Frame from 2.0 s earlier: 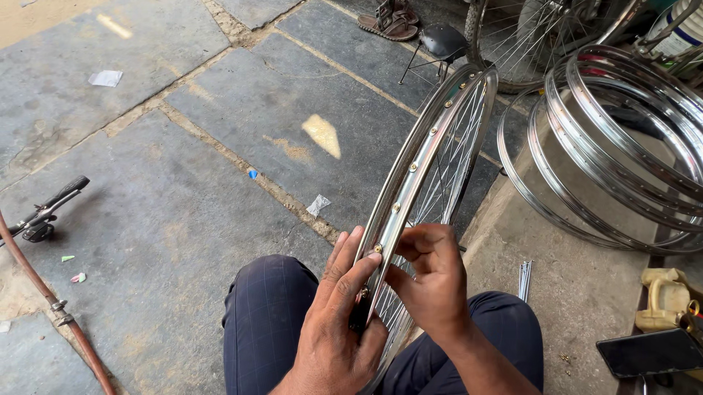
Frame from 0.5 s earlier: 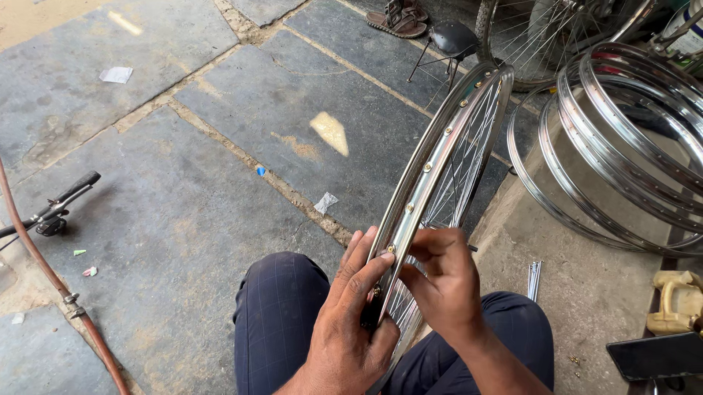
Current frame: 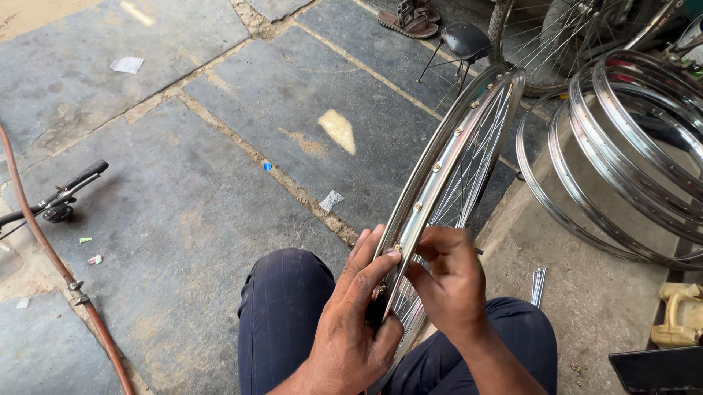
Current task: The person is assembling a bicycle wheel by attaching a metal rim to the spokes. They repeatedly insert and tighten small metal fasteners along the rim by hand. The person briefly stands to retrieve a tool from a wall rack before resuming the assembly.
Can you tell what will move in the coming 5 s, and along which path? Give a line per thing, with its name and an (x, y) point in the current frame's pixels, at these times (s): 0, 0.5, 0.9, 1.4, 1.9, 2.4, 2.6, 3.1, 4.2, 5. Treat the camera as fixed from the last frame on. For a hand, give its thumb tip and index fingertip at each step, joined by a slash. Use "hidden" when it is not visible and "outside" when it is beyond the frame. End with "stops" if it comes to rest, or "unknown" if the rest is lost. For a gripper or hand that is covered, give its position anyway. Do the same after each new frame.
chrome spoked bicycle wheel without tire: (448, 200) (448, 198) (448, 199) (451, 206) (450, 217) (458, 217) (459, 215) (453, 211) (451, 202) (450, 203)
left hand: (387, 316)/(392, 258) (387, 317)/(392, 259) (389, 322)/(396, 263) (391, 329)/(401, 269) (386, 325)/(393, 279) (398, 323)/(408, 254) (394, 321)/(406, 253) (395, 319)/(396, 261) (400, 320)/(401, 265) (398, 322)/(402, 264)
right hand: (404, 266)/(421, 238) (403, 267)/(416, 242) (407, 276)/(406, 241) (412, 263)/(410, 249) (414, 275)/(404, 264) (409, 250)/(425, 227) (407, 271)/(414, 242) (397, 272)/(407, 247) (414, 271)/(434, 251) (401, 273)/(408, 246)

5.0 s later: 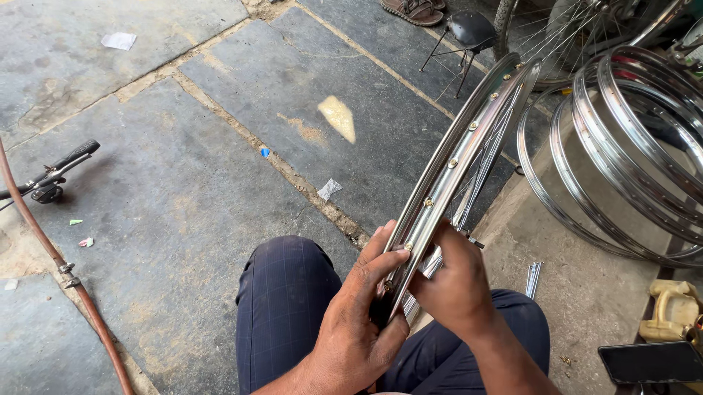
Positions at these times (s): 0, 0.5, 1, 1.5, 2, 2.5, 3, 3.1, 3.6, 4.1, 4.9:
chrome spoked bicycle wheel without tire: (456, 195) (461, 196) (471, 195) (474, 192) (462, 199) (472, 193) (471, 204) (468, 206) (464, 196) (465, 189) (457, 196)
left hand: (398, 315)/(405, 256) (402, 316)/(411, 260) (418, 310)/(429, 246) (422, 300)/(418, 215) (417, 311)/(423, 231) (408, 292)/(414, 244) (412, 296)/(419, 229) (412, 296)/(417, 228) (391, 303)/(410, 233) (390, 303)/(412, 229) (393, 296)/(403, 229)
right hand: (402, 265)/(410, 238) (407, 255)/(412, 238) (454, 237)/(446, 223) (429, 240)/(451, 236) (449, 224)/(459, 213) (441, 235)/(430, 222) (415, 234)/(415, 210) (416, 244)/(423, 210) (407, 245)/(415, 216) (409, 248)/(419, 219) (394, 235)/(398, 214)

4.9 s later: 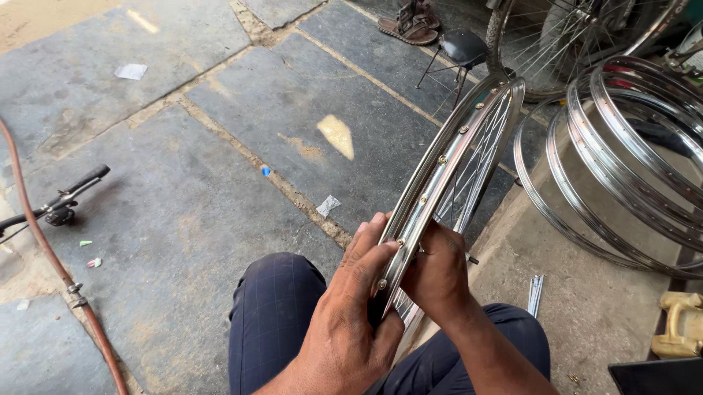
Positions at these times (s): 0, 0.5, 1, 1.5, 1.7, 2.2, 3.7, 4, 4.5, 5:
left hand: (387, 309)/(393, 242) (386, 311)/(395, 250) (389, 315)/(398, 252) (390, 315)/(398, 253) (388, 315)/(401, 254) (391, 323)/(403, 258) (378, 321)/(384, 259) (379, 323)/(385, 260) (389, 329)/(396, 262) (395, 344)/(386, 286)
right hand: (390, 246)/(393, 225) (394, 242)/(393, 225) (400, 238)/(414, 222) (408, 261)/(423, 242) (395, 239)/(396, 224) (407, 247)/(419, 236) (409, 261)/(389, 239) (378, 245)/(406, 248) (416, 253)/(408, 231) (432, 244)/(422, 229)

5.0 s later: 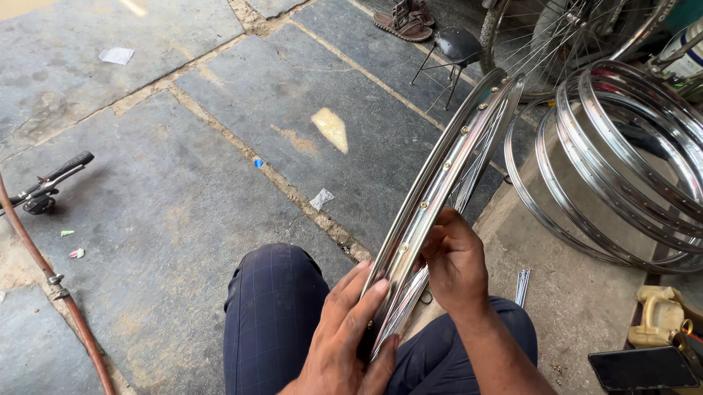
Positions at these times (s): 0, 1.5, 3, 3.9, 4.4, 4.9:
left hand: (388, 339)/(382, 281) (383, 322)/(399, 243) (379, 319)/(391, 253) stops
right hand: (425, 242)/(416, 228) (414, 254)/(409, 238) (399, 267)/(401, 249) (385, 263)/(384, 234) (389, 252)/(378, 230) (398, 268)/(400, 254)

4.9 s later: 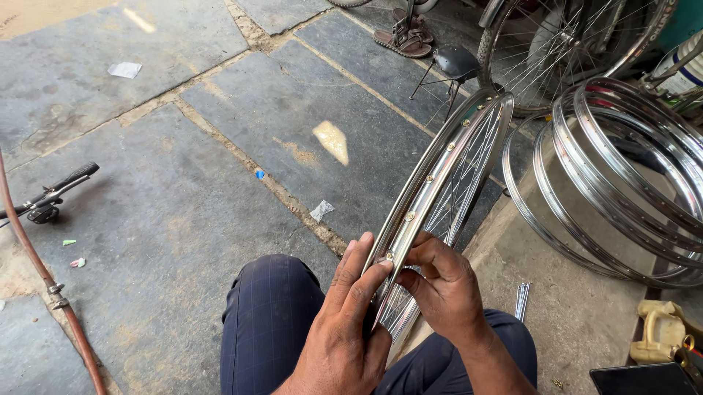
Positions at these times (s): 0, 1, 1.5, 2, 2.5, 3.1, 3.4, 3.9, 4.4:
left hand: (372, 328)/(387, 264) (363, 325)/(374, 270) (372, 323)/(378, 255) (378, 328)/(388, 262) (380, 324)/(388, 260) (383, 326)/(392, 263) stops
right hand: (395, 274)/(398, 260) (398, 260)/(390, 248) (405, 263)/(400, 242) (393, 246)/(416, 235) (393, 246)/(412, 240) (390, 248)/(399, 228) (403, 273)/(394, 244) (403, 269)/(404, 246) (395, 270)/(392, 238)

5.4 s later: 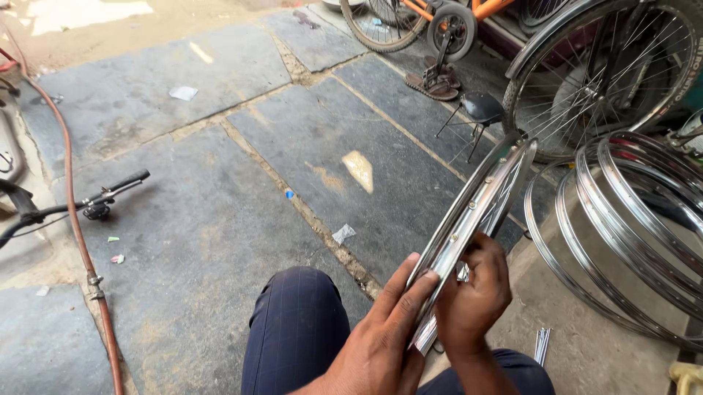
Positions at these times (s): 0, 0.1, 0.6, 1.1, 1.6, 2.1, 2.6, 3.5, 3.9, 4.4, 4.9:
chrome spoked bicycle wheel without tire: (470, 247) (472, 247) (462, 252) (464, 246) (462, 251) (463, 250) (461, 244) (455, 251) (459, 243) stops
left hand: (409, 349)/(425, 278) (417, 340)/(431, 273) (402, 337)/(413, 276) (393, 339)/(411, 275) (386, 338)/(413, 272) (388, 338)/(414, 269) (389, 337)/(411, 275) (386, 346)/(403, 279) (384, 348)/(406, 281) stops
right hand: (442, 250)/(455, 252) (441, 255)/(456, 255) (451, 234)/(435, 232) (427, 244)/(455, 249) (427, 279)/(430, 266) (416, 273)/(435, 258) (416, 271)/(433, 250) (403, 296)/(412, 261) (399, 267)/(408, 247) (407, 267)/(421, 272) (399, 271)/(412, 251)

